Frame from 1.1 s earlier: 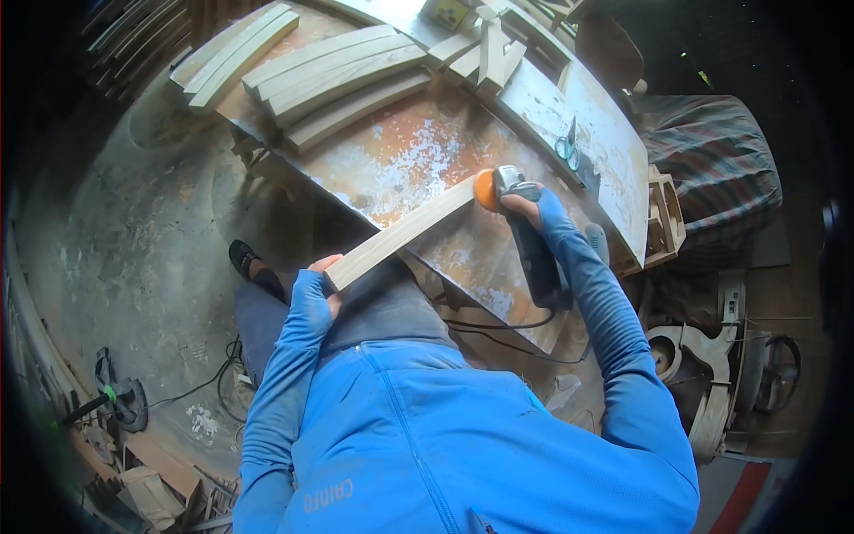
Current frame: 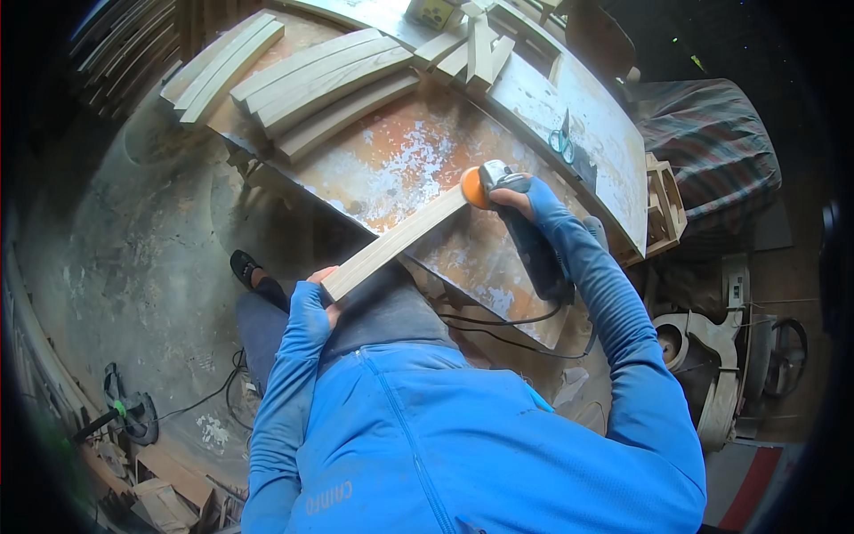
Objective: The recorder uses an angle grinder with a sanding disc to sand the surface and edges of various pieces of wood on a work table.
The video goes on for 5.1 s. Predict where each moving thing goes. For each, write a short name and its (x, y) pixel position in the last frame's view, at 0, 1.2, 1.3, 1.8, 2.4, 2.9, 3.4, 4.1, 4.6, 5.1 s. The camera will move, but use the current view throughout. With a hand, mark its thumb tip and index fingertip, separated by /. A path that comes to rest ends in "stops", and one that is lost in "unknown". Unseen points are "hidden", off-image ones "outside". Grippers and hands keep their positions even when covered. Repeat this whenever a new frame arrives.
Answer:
angle grinder with orange sanding disc: (518, 227) (478, 274) (479, 272) (473, 263) (468, 259) (478, 265) (482, 273) (481, 270) (478, 277) (469, 264)
pale curved wooden slat: (395, 243) (225, 60) (243, 62) (255, 62) (239, 67) stops
pale curved wooden slat: (306, 59) (306, 59) (306, 59) (306, 59) (306, 59) (307, 76) (319, 66) (284, 62) (362, 149) (396, 226)
left hand: (342, 299)/(335, 272) (197, 113)/(179, 101) (212, 112)/(195, 97) (212, 120)/(199, 100) (309, 88)/(284, 73) (274, 98)/(260, 112) (271, 103)/(261, 106) (232, 93)/(227, 103) (303, 236)/(322, 238) (356, 279)/(342, 255)
right hand: (493, 196)/(497, 192) (511, 243)/(483, 241) (512, 243)/(480, 245) (506, 233)/(475, 237) (493, 231)/(469, 228) (506, 239)/(479, 235) (516, 245)/(488, 241) (519, 238)/(488, 237) (523, 242)/(489, 234) (498, 227)/(475, 223)

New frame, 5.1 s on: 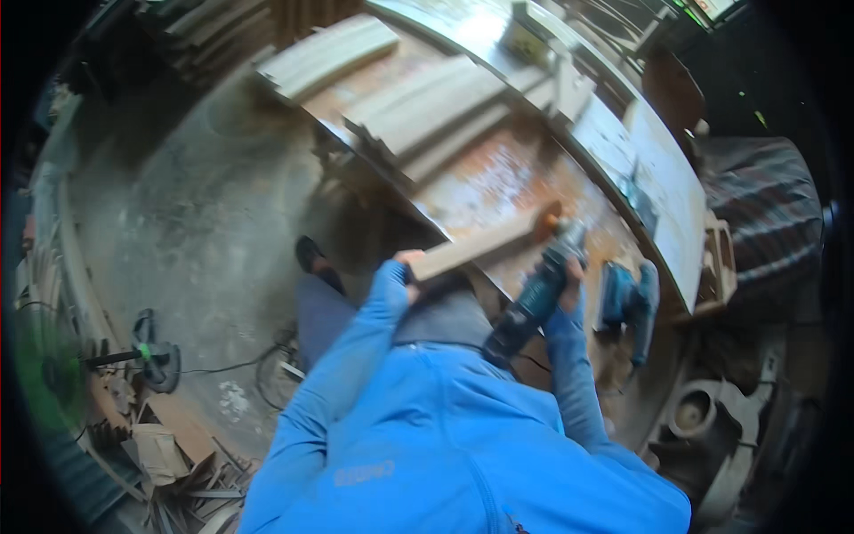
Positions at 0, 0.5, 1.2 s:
angle grinder with orange sanding disc: (540, 291) (513, 304) (503, 299)
right hand: (573, 262)/(553, 256) (496, 301)/(515, 264) (480, 307)/(500, 265)

